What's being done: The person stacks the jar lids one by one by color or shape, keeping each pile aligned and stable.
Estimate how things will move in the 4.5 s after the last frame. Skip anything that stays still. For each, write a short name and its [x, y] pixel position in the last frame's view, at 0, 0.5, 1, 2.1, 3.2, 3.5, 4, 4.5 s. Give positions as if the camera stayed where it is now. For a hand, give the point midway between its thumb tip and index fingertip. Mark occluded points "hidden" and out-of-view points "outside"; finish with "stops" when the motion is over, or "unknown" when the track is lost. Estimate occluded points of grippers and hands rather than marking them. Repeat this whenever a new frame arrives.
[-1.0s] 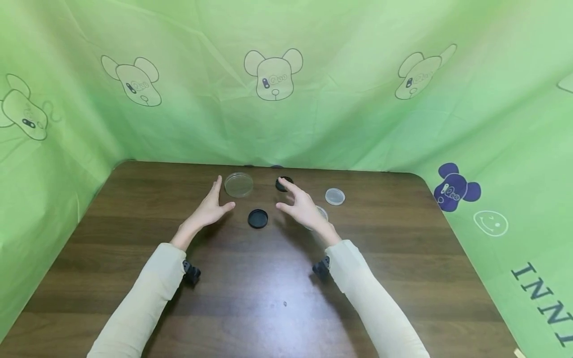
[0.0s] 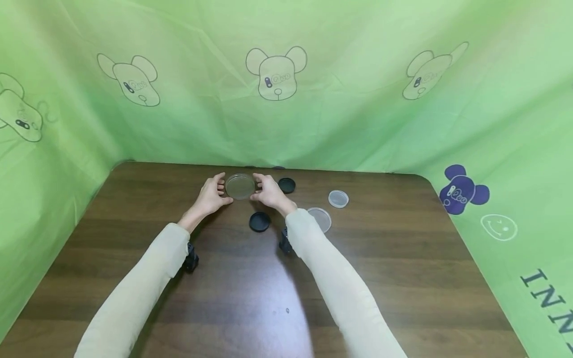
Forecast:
large clear lid: [240, 186] [240, 187] [239, 188] [250, 193] [268, 213] [274, 221] [285, 235] [290, 247]
left hand: [243, 186] [247, 188] [247, 188] [256, 193] [275, 213] [281, 221] [290, 236] [296, 247]
right hand: [267, 185] [264, 186] [264, 186] [275, 192] [295, 212] [301, 221] [313, 234] [316, 246]

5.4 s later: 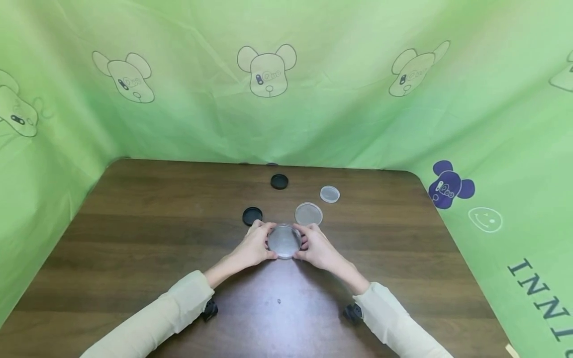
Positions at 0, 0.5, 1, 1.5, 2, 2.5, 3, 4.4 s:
medium translucent lid: [309, 215] [309, 215] [309, 215] [309, 215] [310, 216] [311, 216] [310, 214] [295, 215]
left hand: [292, 241] [291, 241] [295, 223] [314, 209] [319, 214] [319, 213] [319, 213] [305, 214]
right hand: [309, 241] [311, 241] [324, 236] [336, 219] [331, 217] [331, 216] [331, 215] [317, 215]

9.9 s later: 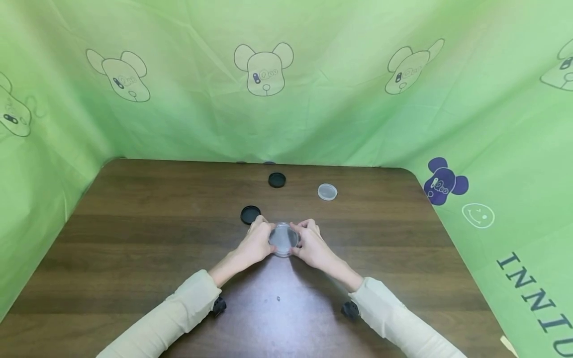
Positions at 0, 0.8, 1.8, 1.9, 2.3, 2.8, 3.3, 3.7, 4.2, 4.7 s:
left hand: [292, 237] [292, 236] [304, 212] [307, 210] [319, 205] [327, 197] [334, 192] [339, 190] stops
right hand: [305, 237] [304, 237] [325, 220] [329, 219] [340, 212] [357, 201] [358, 193] [350, 190] [348, 192] [347, 194]

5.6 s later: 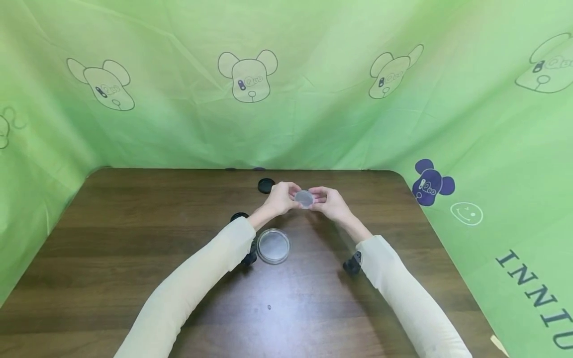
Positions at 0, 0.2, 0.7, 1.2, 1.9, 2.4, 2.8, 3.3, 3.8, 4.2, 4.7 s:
small translucent lid: [304, 199] [300, 201] [290, 216] [279, 233] [274, 241] stops
left hand: [317, 199] [313, 201] [302, 216] [291, 233] [285, 241] [284, 242] [285, 242] [286, 241] [283, 231] [262, 217] [252, 218]
right hand: [325, 200] [321, 201] [311, 216] [301, 233] [295, 240] [295, 242] [294, 242] [294, 240] [296, 232] [283, 217] [267, 218]

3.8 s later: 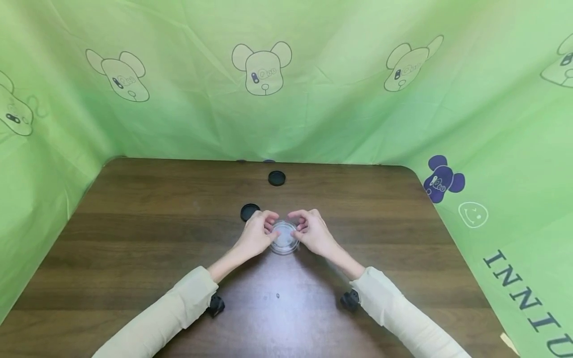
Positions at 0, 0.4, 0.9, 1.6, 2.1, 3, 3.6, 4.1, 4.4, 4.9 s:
larger black lid: [249, 212] [249, 212] [249, 213] [249, 211] [261, 205] [281, 201] stops
left hand: [293, 224] [272, 210] [262, 210] [262, 211] [275, 205] [294, 200] [294, 200] [288, 194] [282, 184] [286, 178]
right hand: [306, 226] [293, 210] [277, 211] [270, 210] [282, 204] [302, 200] [301, 199] [304, 195] [304, 186] [300, 178]

